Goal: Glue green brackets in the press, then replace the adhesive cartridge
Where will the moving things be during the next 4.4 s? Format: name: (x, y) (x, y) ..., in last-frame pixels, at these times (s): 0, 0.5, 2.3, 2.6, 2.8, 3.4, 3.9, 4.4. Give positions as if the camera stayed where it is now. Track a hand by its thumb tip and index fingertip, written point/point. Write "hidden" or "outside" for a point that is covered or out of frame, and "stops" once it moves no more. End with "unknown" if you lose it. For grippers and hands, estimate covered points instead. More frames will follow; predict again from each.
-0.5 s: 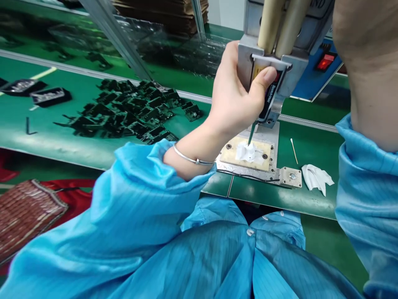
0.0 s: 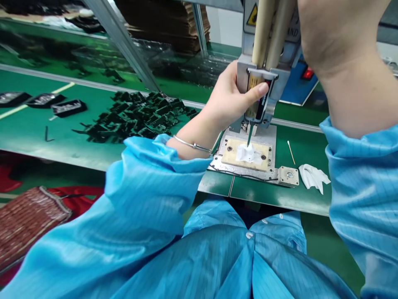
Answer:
3M adhesive cartridge with nozzle: (257, 96) (256, 107) (274, 77) (271, 99) stops
twin-rod press plunger: hidden (269, 32) hidden (285, 42) (285, 42) (285, 42) (285, 42) hidden
metal cartridge latch plate: hidden hidden hidden (238, 125) (223, 118) (253, 125) (255, 124) (256, 119)
left hand: (275, 90)/(258, 73) (277, 86)/(254, 75) (259, 78)/(262, 82) (242, 127)/(237, 128) (230, 110)/(218, 105) (267, 106)/(261, 99) (267, 116)/(255, 103) (256, 106)/(253, 128)

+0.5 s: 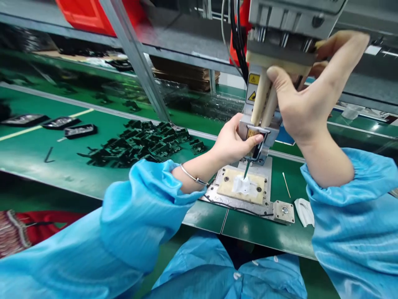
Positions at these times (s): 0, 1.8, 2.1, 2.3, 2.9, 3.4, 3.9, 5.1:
3M adhesive cartridge with nozzle: (254, 145) (270, 123) (267, 137) stops
twin-rod press plunger: (266, 98) hidden (277, 104) (277, 104) (277, 104) (277, 104) hidden hidden
metal cartridge latch plate: hidden hidden (237, 156) (224, 151) (251, 158) (253, 157) (254, 152) (257, 145)
left hand: (271, 137)/(253, 124) (257, 129)/(259, 130) (241, 162)/(236, 161) (231, 149)/(221, 143) (263, 149)/(259, 140) (263, 157)/(254, 143) (254, 147)/(251, 163) (247, 158)/(248, 162)
right hand: (268, 68)/(314, 42) (248, 143)/(255, 135) (266, 163)/(274, 149) (276, 169)/(275, 162) (256, 146)/(263, 144) (257, 149)/(253, 145) (256, 151)/(256, 149) (268, 165)/(266, 159)

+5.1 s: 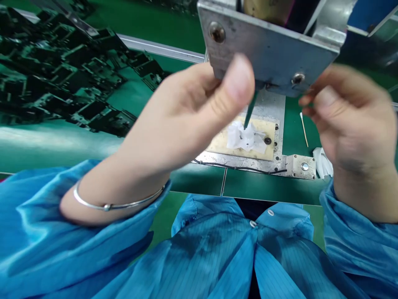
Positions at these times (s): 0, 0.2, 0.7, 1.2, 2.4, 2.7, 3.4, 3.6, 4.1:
small white tissue: (246, 138) (246, 138) (240, 138) (241, 133) (241, 165) (265, 177) (246, 148) (275, 146) (247, 152)
metal cartridge latch plate: (267, 54) (272, 61) stops
left hand: (255, 73)/(253, 95) (227, 136)/(227, 120) (237, 136)/(225, 134) (238, 134)/(234, 130) (246, 160)/(241, 154) (256, 178)/(255, 173) (247, 155)/(247, 150) (216, 162)/(218, 157) (208, 163)/(212, 160)
right hand: (305, 99)/(300, 82) (272, 144)/(263, 131) (257, 139)/(259, 140) (244, 141)/(247, 135) (245, 166)/(236, 158) (263, 177)/(265, 167) (249, 152)/(247, 146) (275, 146)/(274, 140) (253, 150)/(246, 150)

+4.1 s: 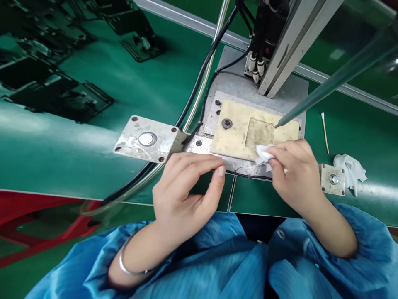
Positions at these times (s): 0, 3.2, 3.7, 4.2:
small white tissue: (264, 155) (309, 140) (312, 141) (357, 254)
right hand: (276, 155)/(265, 153) (373, 177)/(362, 180) (326, 138)/(326, 142) unknown

